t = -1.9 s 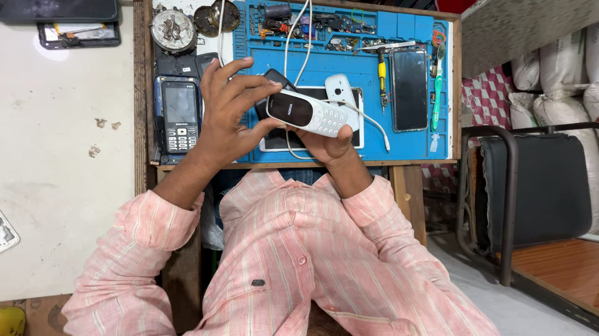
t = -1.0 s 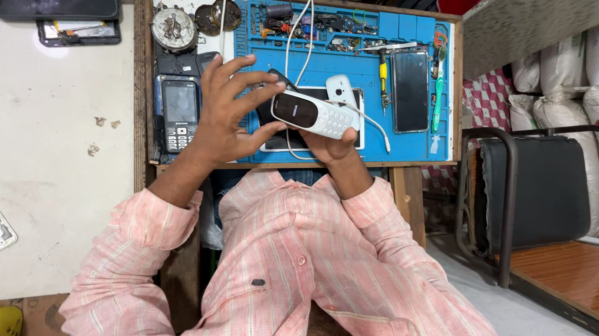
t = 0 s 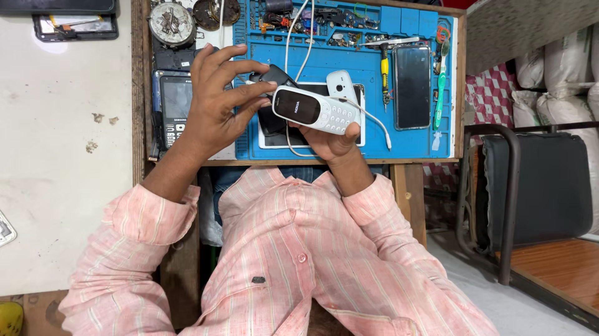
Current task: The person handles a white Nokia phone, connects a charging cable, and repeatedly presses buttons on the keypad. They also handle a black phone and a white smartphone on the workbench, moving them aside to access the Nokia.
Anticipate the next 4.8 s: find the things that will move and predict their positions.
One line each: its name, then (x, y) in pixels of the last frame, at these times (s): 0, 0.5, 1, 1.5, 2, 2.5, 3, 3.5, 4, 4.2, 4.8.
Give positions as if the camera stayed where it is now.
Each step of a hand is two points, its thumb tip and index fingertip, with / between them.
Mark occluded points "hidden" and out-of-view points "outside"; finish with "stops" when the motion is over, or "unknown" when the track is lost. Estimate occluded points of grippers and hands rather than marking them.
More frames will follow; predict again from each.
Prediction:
left hand: (268, 106)/(273, 89) (267, 102)/(270, 90) (266, 99)/(271, 87) (283, 127)/(279, 87) stops
right hand: (356, 129)/(309, 93) (355, 128)/(307, 94) (354, 128)/(305, 94) (351, 130)/(297, 106) (349, 128)/(296, 96) stops

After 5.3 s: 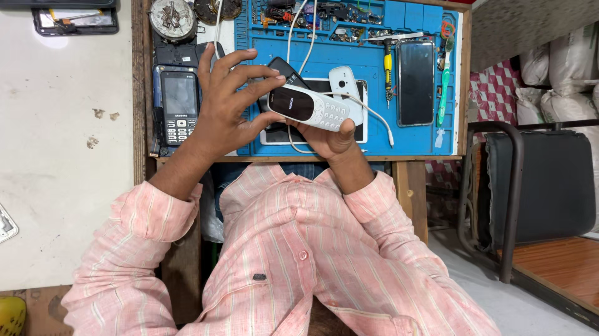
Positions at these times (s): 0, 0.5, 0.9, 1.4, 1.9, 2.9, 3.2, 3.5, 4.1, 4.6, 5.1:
left hand: (286, 121)/(282, 82) (285, 122)/(282, 82) (286, 120)/(280, 80) (287, 117)/(260, 54) (286, 118)/(260, 55) (285, 119)/(253, 53) (284, 118)/(253, 54) (283, 118)/(254, 53) (284, 118)/(258, 55) (285, 120)/(242, 46) (287, 110)/(243, 41)

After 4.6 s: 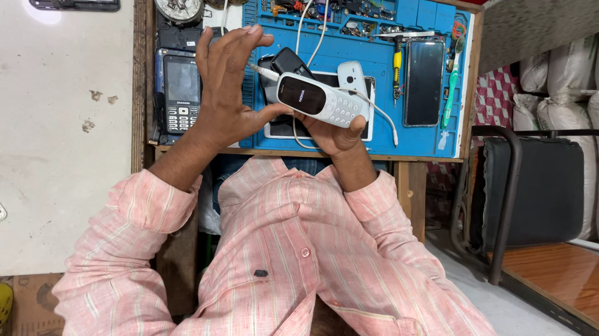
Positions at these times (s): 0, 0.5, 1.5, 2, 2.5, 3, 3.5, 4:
white Nokia keypad phone: (319, 100) (325, 96) (373, 91) (369, 93) (363, 96) stops
left hand: (294, 114)/(256, 34) (297, 104)/(258, 29) (261, 146)/(264, 141) (258, 158)/(261, 152) (298, 159)/(282, 145) (317, 136)/(317, 128) (312, 131)/(313, 123) (312, 133)/(313, 125)
right hand: (363, 122)/(311, 83) (369, 120)/(316, 79) (417, 122)/(372, 76) (413, 126)/(367, 82) (407, 127)/(364, 84) (403, 126)/(369, 80) (401, 127)/(355, 79) (403, 127)/(360, 78)

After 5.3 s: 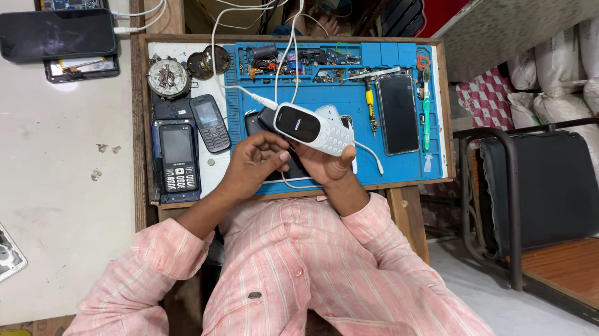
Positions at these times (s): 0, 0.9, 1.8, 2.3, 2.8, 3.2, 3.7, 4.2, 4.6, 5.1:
left hand: (285, 156)/(286, 145) (299, 140)/(297, 126) (298, 140)/(296, 126) (297, 140)/(296, 126) (296, 140)/(296, 124) (277, 122)/(277, 112) (266, 116)/(275, 116) (267, 120)/(271, 119) stops
right hand: (354, 154)/(311, 117) (354, 155)/(307, 123) (352, 157)/(308, 125) (351, 156)/(311, 120) (350, 155)/(311, 120) (349, 153)/(312, 121) (344, 155)/(300, 116) (341, 159)/(300, 117) stops

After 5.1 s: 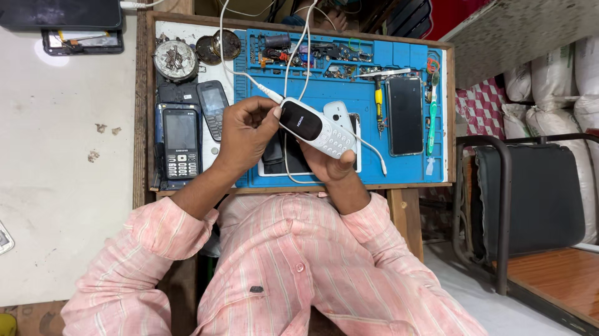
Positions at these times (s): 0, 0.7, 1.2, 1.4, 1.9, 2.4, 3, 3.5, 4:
white charging cable: (230, 72) (230, 72) (230, 72) (230, 72) (230, 72) (230, 72) (224, 69) (219, 81) (219, 83)
left hand: (280, 110)/(283, 112) (279, 109)/(282, 111) (279, 109)/(282, 112) (279, 109)/(282, 112) (280, 109)/(283, 111) (282, 111)/(286, 109) (266, 114)/(269, 94) (266, 118)/(275, 104) (270, 114)/(272, 103)
right hand: (350, 157)/(314, 112) (351, 154)/(312, 111) (352, 153)/(310, 111) (352, 153)/(312, 111) (354, 153)/(311, 111) (363, 151)/(320, 109) (360, 151)/(324, 113) stops

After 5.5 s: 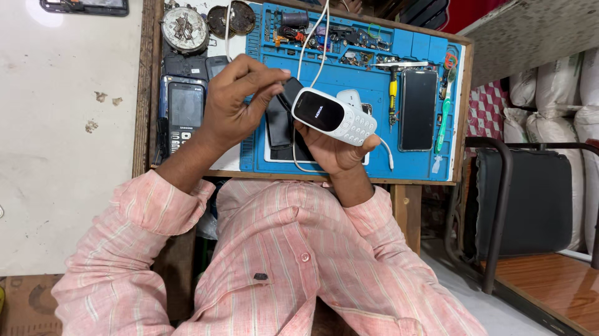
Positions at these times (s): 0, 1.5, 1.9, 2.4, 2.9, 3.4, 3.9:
white Nokia keypad phone: (334, 117) (382, 146) (380, 145) (373, 142) (362, 140) (355, 137) (344, 138)
white charging cable: (227, 51) (251, 79) (252, 82) (245, 80) (238, 79) (231, 74) (227, 69)
left hand: (281, 88)/(285, 73) (306, 131)/(318, 121) (312, 134)/(326, 121) (308, 127)/(320, 117) (306, 129)/(315, 116) (297, 125)/(306, 110) (286, 124)/(300, 112)
right hand: (378, 141)/(336, 101) (374, 137)/(364, 141) (358, 138)/(340, 121) (363, 143)/(337, 114) (369, 140)/(330, 102) (395, 163)/(331, 100) (387, 163)/(329, 105)

